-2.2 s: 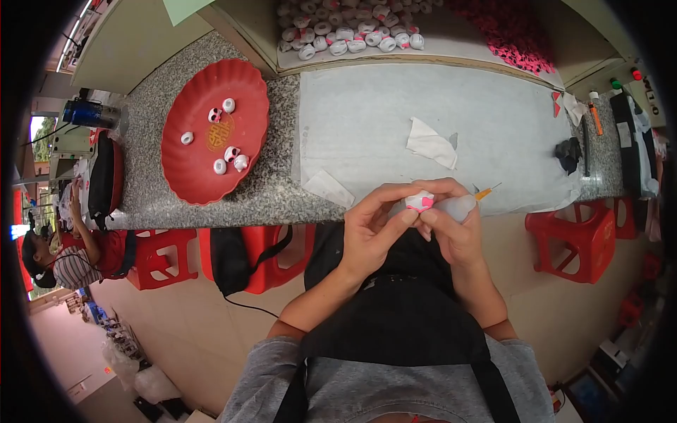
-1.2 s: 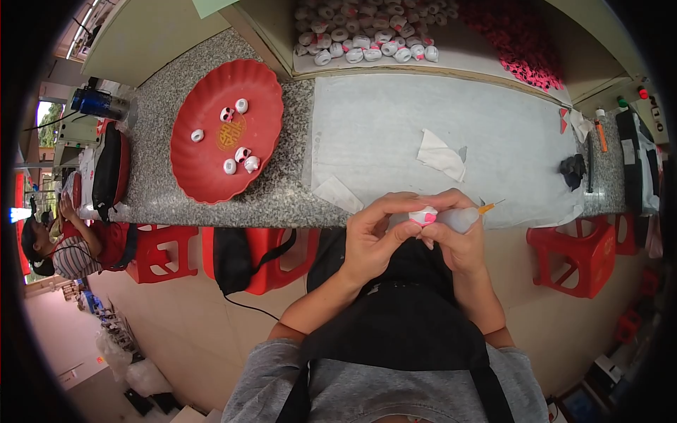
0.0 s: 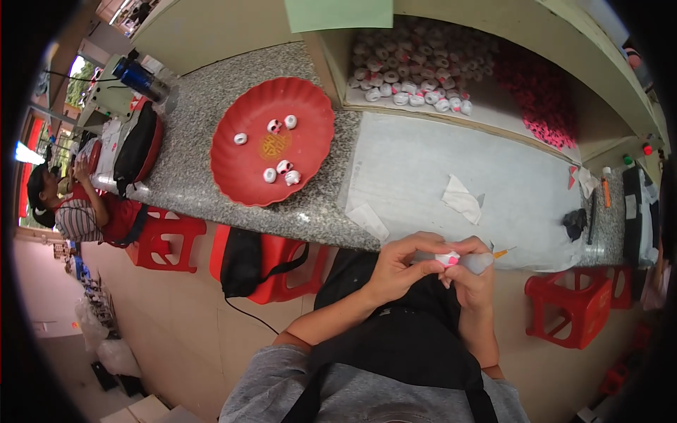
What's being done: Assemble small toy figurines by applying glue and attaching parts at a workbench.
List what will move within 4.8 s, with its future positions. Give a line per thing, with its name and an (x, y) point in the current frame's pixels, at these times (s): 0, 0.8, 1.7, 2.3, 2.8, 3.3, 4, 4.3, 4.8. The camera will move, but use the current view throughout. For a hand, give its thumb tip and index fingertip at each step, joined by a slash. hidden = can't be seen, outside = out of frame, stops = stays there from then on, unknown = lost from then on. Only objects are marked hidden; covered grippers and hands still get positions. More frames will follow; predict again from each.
white cat figurine head with pink bow: (447, 259) (438, 254) (318, 162) (252, 175) stops
white cat figurine head with pink bow: (465, 107) (465, 107) (465, 107) (463, 148) (455, 199) (438, 239) (442, 243) stops
glue bottle with orange needle tip: (477, 262) (466, 259) (485, 247) (511, 277) (506, 257) (518, 282) (491, 303) stops
left hand: (439, 267)/(445, 251) (428, 262)/(436, 245) (321, 169)/(328, 150) (461, 112)/(473, 113) (448, 211)/(452, 195) (435, 254)/(437, 222) unknown
right hand: (449, 270)/(450, 248) (440, 263)/(445, 244) (458, 244)/(459, 224) (492, 270)/(493, 255) (504, 267)/(507, 239) (519, 292)/(535, 266) (467, 322)/(508, 301) (465, 323)/(507, 302) unknown

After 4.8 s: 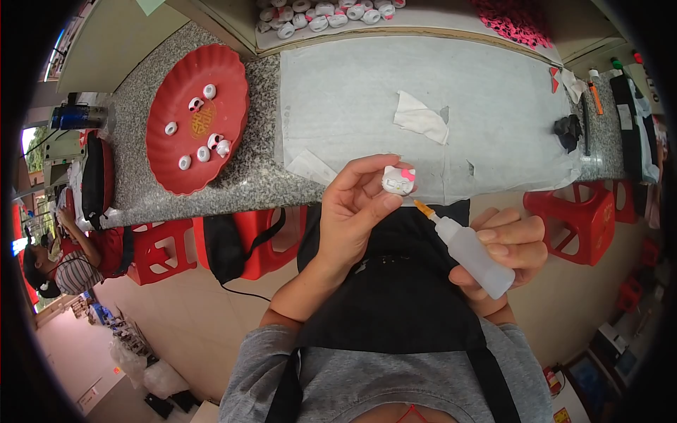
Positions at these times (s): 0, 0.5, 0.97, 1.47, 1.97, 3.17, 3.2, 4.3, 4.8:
white cat figurine head with pink bow: (399, 180) (400, 181) (403, 183) (406, 182) (405, 188) (324, 155) (322, 156) (350, 156) (347, 157)
glue bottle with orange needle tip: (475, 255) (476, 256) (476, 254) (475, 254) (467, 260) outside outside (477, 17) (469, 11)
left hand: (400, 199)/(390, 156) (401, 199)/(394, 157) (403, 204)/(397, 162) (407, 203)/(402, 162) (406, 207)/(403, 171) (328, 173)/(311, 140) (327, 173)/(310, 140) (352, 174)/(340, 137) (351, 173)/(335, 140)

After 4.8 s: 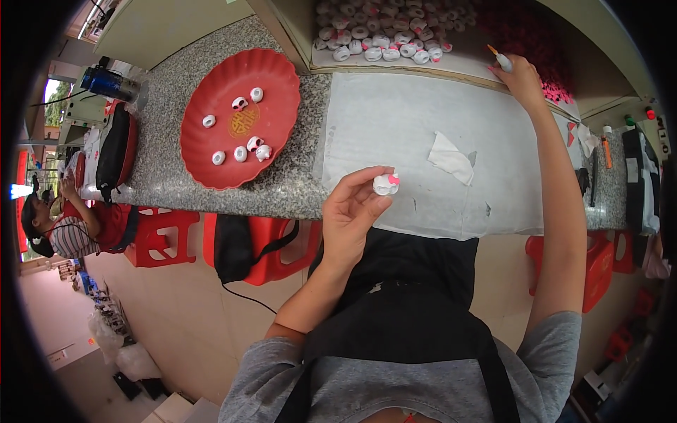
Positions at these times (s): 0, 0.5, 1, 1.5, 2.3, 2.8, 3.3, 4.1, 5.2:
white cat figurine head with pink bow: (386, 184) (393, 183) (422, 190) (433, 202) (429, 202) (438, 212) (441, 214) (435, 210) (431, 208)
glue bottle with orange needle tip: (505, 62) (514, 149) (497, 215) (484, 222) (473, 219) (472, 221) (476, 221) (470, 222) (466, 220)
tiny pink toy sunglasses: hidden (488, 139) (457, 207) (438, 219) hidden hidden hidden hidden hidden
left hand: (388, 199)/(378, 167) (393, 200)/(388, 166) (420, 209)/(416, 175) (425, 215)/(434, 192) (426, 216)/(429, 189) (427, 221)/(437, 199) (433, 225)/(443, 204) (428, 223)/(435, 198) (423, 219)/(431, 197)
right hand: (495, 70)/(500, 62) (486, 148)/(487, 134) (464, 214)/(471, 208) (448, 222)/(456, 217) (440, 218)/(456, 193) (437, 226)/(442, 199) (443, 226)/(447, 205) (439, 222)/(439, 199) (436, 220)/(437, 197)

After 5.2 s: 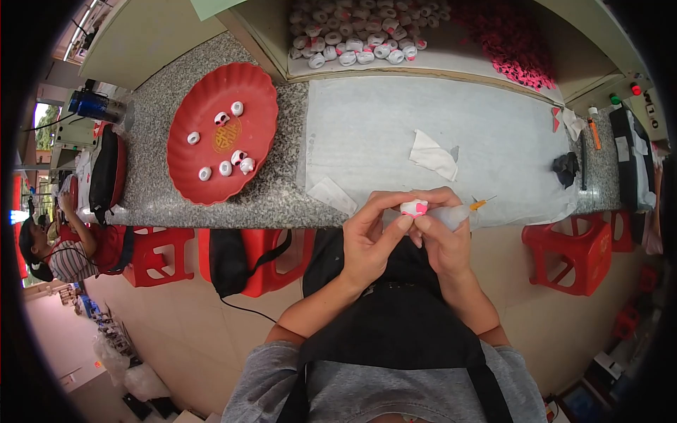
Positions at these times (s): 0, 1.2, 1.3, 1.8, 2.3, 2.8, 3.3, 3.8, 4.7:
white cat figurine head with pink bow: (414, 207) (416, 209) (416, 209) (415, 210) (414, 210) (413, 216) (419, 231) (407, 223) (197, 126)
glue bottle with orange needle tip: (450, 217) (455, 220) (456, 220) (453, 221) (451, 219) (452, 222) (455, 232) (451, 223) (532, 230)
left hand: (406, 220)/(412, 197) (408, 222)/(415, 197) (408, 222)/(414, 197) (408, 223)/(413, 199) (412, 222)/(415, 200) (410, 229)/(413, 209) (409, 245)/(413, 224) (409, 239)/(409, 221) (498, 168)/(506, 149)
right hand: (420, 219)/(418, 196) (423, 223)/(421, 197) (422, 221)/(419, 195) (424, 221)/(421, 199) (420, 223)/(419, 197) (421, 226)/(419, 205) (426, 239)/(424, 220) (419, 233)/(414, 212) (532, 219)/(523, 207)

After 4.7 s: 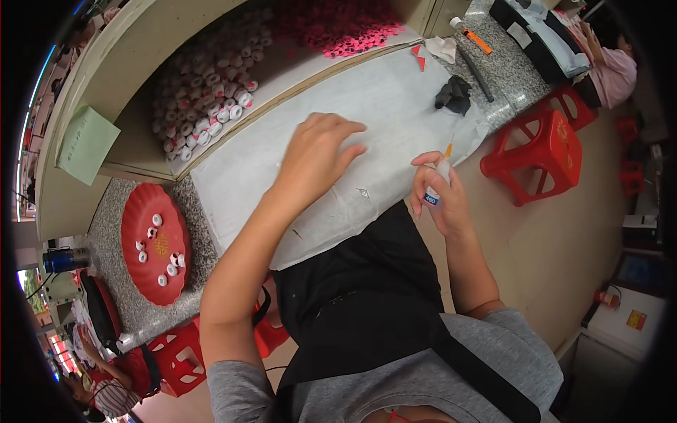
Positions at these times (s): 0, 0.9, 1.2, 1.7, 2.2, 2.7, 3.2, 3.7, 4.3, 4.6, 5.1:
glue bottle with orange needle tip: (437, 182) (349, 229) (330, 242) (322, 246) (320, 255) (335, 257) (332, 249) (439, 195) (388, 182) (321, 209) (315, 221)
black wiping cloth: (454, 95) (307, 175) (303, 181) (295, 190) (284, 201) (206, 192) (295, 190) (434, 118) (461, 102) (424, 98) (429, 98)
dark craft knife: (476, 74) (476, 74) (476, 74) (476, 74) (476, 74) (476, 74) (476, 74) (476, 74) (476, 74) (476, 74) (489, 63)
left hand: (360, 150)/(360, 128) (313, 205)/(314, 196) (301, 219)/(306, 208) (291, 223)/(298, 219) (286, 229)/(289, 229) (214, 221)/(215, 214) (294, 218)/(292, 211) (415, 108)/(419, 106) (394, 198)/(387, 165) (334, 212)/(328, 194) (322, 222)/(311, 195)
right hand: (429, 173)/(416, 166) (336, 220)/(328, 217) (319, 229)/(310, 223) (310, 238)/(300, 226) (304, 237)/(300, 244) (318, 242)/(321, 254) (318, 223)/(317, 241) (450, 162)/(434, 173) (415, 138)/(412, 116) (428, 106)/(427, 94) (489, 75)/(493, 57)

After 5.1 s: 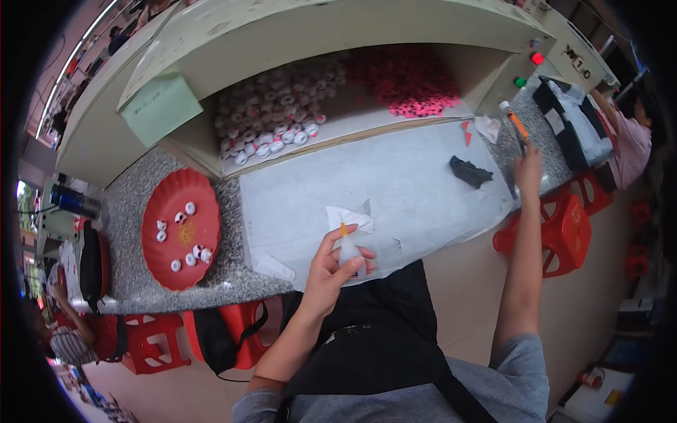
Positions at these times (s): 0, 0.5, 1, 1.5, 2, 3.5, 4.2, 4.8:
glue bottle with orange needle tip: (351, 256) (346, 270) (340, 279) stops
dark craft knife: (523, 146) (391, 236) (379, 239) (381, 239) (377, 241) (375, 242) (377, 242) (379, 228)
left hand: (359, 259)/(353, 233) (344, 247)/(358, 235) (340, 248)/(355, 254) (345, 251)/(352, 258) (342, 251)/(352, 261) (341, 253)/(350, 260) (341, 251)/(354, 255) (340, 251)/(352, 262)
right hand: (520, 157)/(527, 141) (405, 245)/(393, 222) (396, 251)/(367, 236) (402, 250)/(374, 239) (394, 248)/(367, 236) (392, 251)/(365, 239) (394, 247)/(368, 234) (401, 239)/(380, 223)

